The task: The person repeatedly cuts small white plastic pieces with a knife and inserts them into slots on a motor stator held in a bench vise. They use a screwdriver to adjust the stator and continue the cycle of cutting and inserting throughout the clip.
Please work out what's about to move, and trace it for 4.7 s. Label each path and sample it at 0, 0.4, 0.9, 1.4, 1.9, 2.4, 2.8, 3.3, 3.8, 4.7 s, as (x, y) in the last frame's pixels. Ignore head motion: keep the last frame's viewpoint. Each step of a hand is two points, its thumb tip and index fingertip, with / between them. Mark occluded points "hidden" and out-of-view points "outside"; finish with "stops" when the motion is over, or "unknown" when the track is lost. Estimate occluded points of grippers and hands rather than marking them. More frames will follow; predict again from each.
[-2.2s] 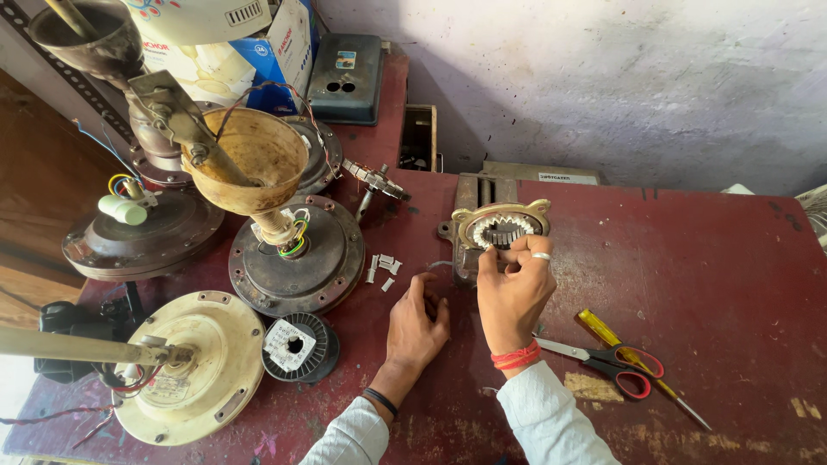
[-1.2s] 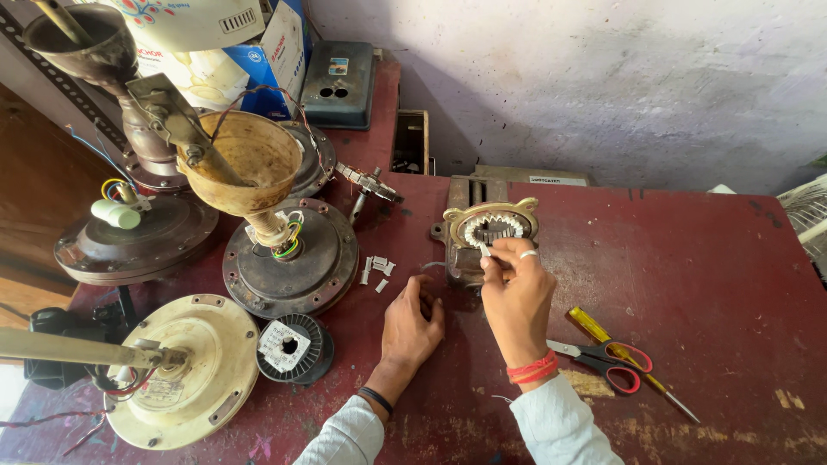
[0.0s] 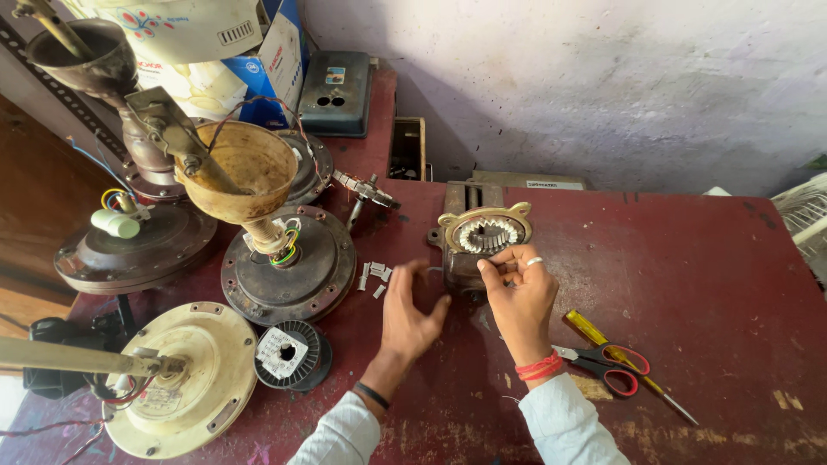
scissors with red and black handles: (587, 359) (587, 359) (587, 359) (565, 361) (546, 359) (533, 369) (520, 364) (518, 359) (529, 385) (528, 387)
small white plastic insulation piece: (379, 291) (379, 291) (401, 301) (423, 312) (446, 322) (439, 329) (442, 324) (442, 322) (439, 338) (435, 373)
left hand: (446, 298)/(425, 263) (483, 253)/(477, 220) (440, 283)/(424, 244) (386, 306)/(394, 294) (441, 316)/(448, 304) (425, 325)/(436, 316) (439, 313)/(436, 307) (443, 324)/(430, 308) (413, 393)/(415, 375) (420, 378)/(426, 369)
right hand: (482, 260)/(495, 260) (487, 263)/(498, 261) (488, 310)/(492, 304) (525, 361)/(521, 335) (499, 342)/(498, 334) (482, 348)/(478, 332) (465, 342)/(456, 325) (465, 347)/(454, 328) (483, 360)/(477, 336) (480, 363)/(474, 343)

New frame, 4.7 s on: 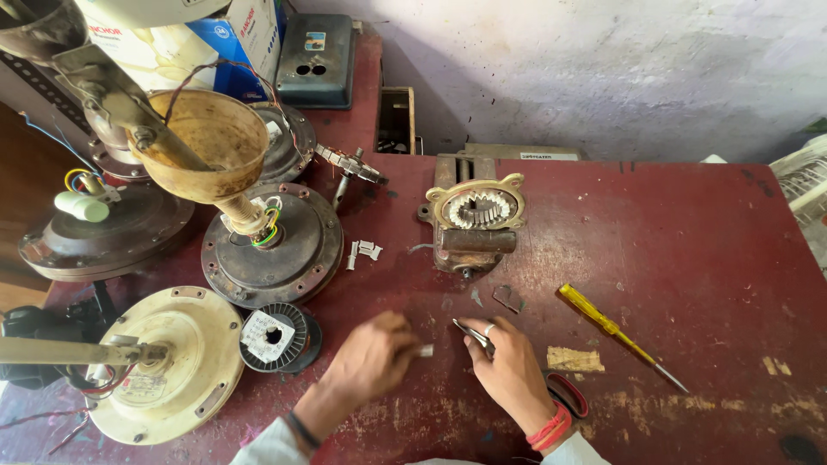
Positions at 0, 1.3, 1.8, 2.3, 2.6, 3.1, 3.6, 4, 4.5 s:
scissors with red and black handles: (517, 362) (520, 327) (524, 328) (522, 331) (517, 325) (519, 327) (513, 342) stops
small white plastic insulation piece: (425, 350) (434, 301) (434, 300) (435, 299) (433, 301) (434, 301) (428, 301) (430, 305) (436, 311)
left hand: (410, 355)/(416, 346) (429, 296)/(423, 287) (439, 291)/(424, 258) (443, 293)/(408, 262) (440, 290)/(416, 267) (431, 282)/(427, 260) (434, 285)/(419, 282) (414, 296)/(430, 283) (429, 306)/(431, 291)
right hand: (470, 340)/(464, 320) (465, 321)/(452, 309) (467, 323)/(450, 307) (461, 311)/(455, 303) (459, 308)/(451, 302) (468, 318)/(451, 306) (459, 323)/(454, 315) (458, 321)/(454, 311) (457, 326)/(451, 318)

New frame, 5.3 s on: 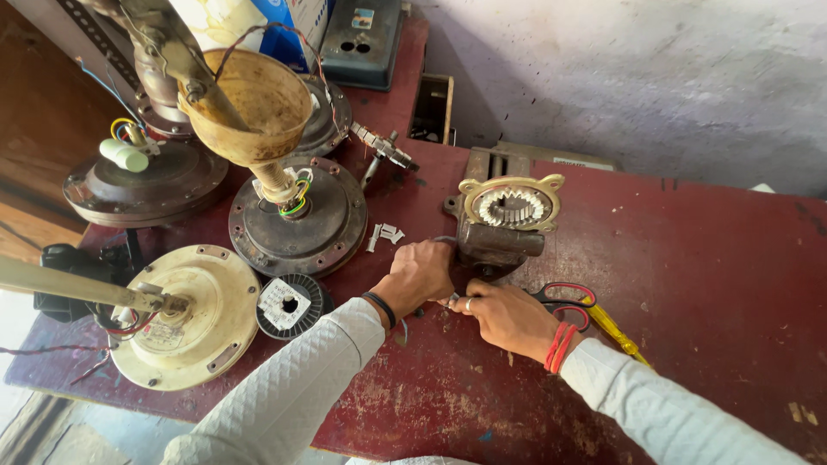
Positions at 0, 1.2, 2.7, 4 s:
scissors with red and black handles: (530, 298) (526, 293) (540, 333) (533, 318)
left hand: (448, 304)/(439, 266) (446, 302)/(435, 275) (440, 302)/(440, 291) (454, 289)/(432, 265)
right hand: (479, 313)/(457, 306) (477, 308)/(459, 306) (482, 318)/(478, 310) (480, 304)/(466, 297)

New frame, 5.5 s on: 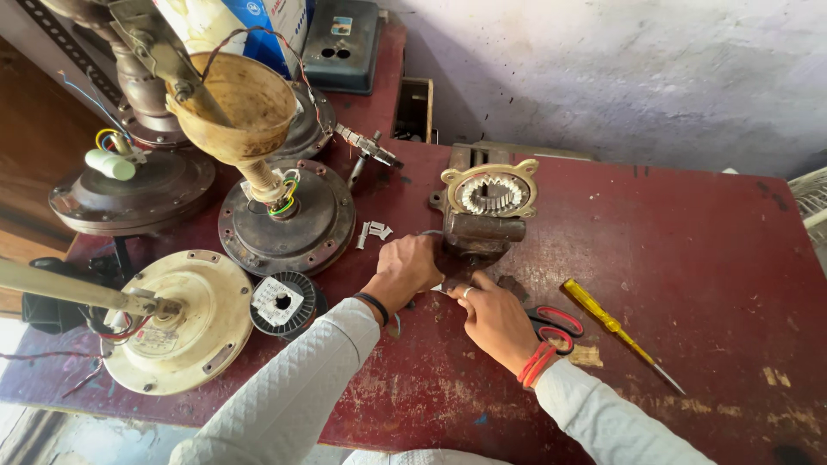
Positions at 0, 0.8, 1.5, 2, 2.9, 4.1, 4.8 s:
scissors with red and black handles: (519, 315) (522, 310) (516, 317) (518, 318) (525, 292) (515, 314) (541, 338)
left hand: (440, 277)/(435, 253) (442, 275)/(435, 256) (429, 287)/(437, 279) (422, 287)/(433, 270) (440, 275)/(424, 259) (430, 280)/(416, 267) (421, 298)/(425, 289)
right hand: (471, 304)/(456, 293) (476, 308)/(457, 293) (474, 298)/(469, 291) (466, 307)/(459, 297) (476, 304)/(452, 287) (460, 310)/(448, 295) (508, 319)/(506, 308)

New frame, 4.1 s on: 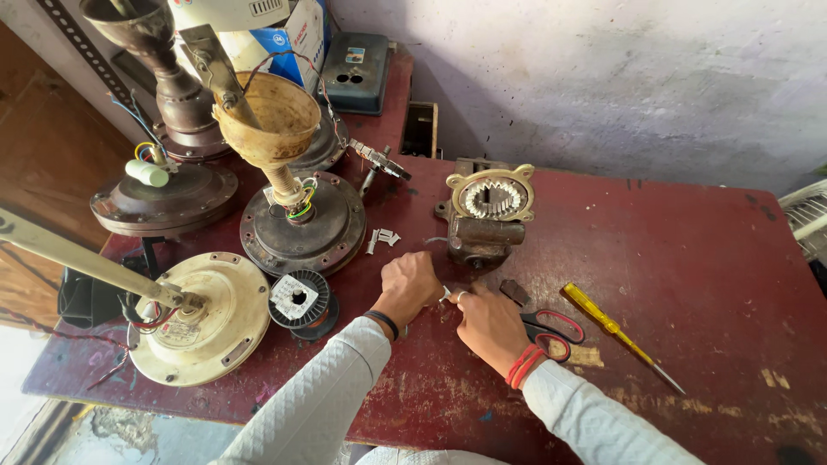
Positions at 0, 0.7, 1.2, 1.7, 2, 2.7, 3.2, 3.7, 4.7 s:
scissors with red and black handles: (519, 319) (544, 343) (555, 344) stops
small white plastic insulation piece: (446, 292) (437, 296) (441, 306) (448, 305) (466, 305) (457, 302) (452, 306) (456, 306) (490, 219)
left hand: (438, 285)/(424, 273) (430, 300)/(434, 292) (436, 312)/(435, 303) (444, 312)/(443, 304) (455, 305)/(453, 298) (448, 311)/(454, 291) (446, 309)/(449, 300) (452, 313)/(451, 293) (448, 308)/(445, 301)
right hand: (467, 312)/(455, 298) (513, 320)/(511, 309) (453, 334)/(454, 314) (459, 319)/(455, 298) (473, 310)/(470, 298) (461, 311)/(463, 290) (457, 314)/(466, 301) (460, 315)/(468, 304) (489, 222)/(507, 219)

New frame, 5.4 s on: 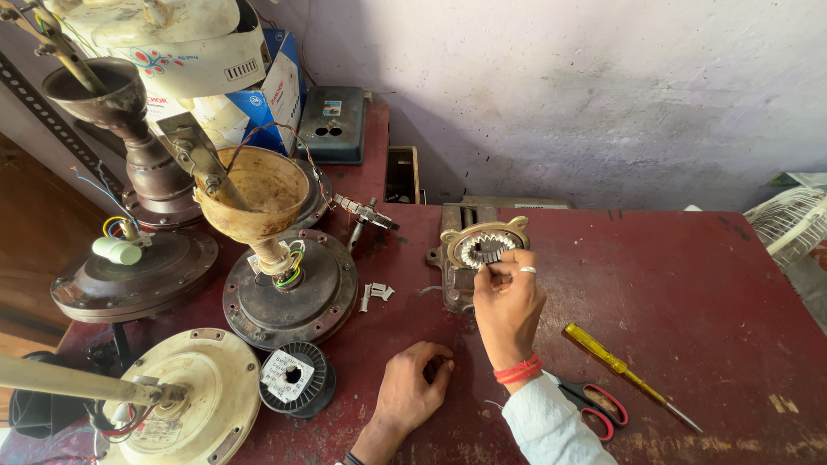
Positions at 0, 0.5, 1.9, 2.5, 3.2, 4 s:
left hand: (449, 365)/(448, 356) (448, 366)/(448, 357) (448, 367)/(448, 359) (447, 369)/(448, 360) (450, 368)/(450, 360) (407, 332)/(402, 305)
right hand: (481, 267)/(500, 257) (481, 277)/(506, 259) (480, 270)/(503, 258) (483, 270)/(507, 258) (484, 267)/(506, 255) (487, 348)/(492, 330)

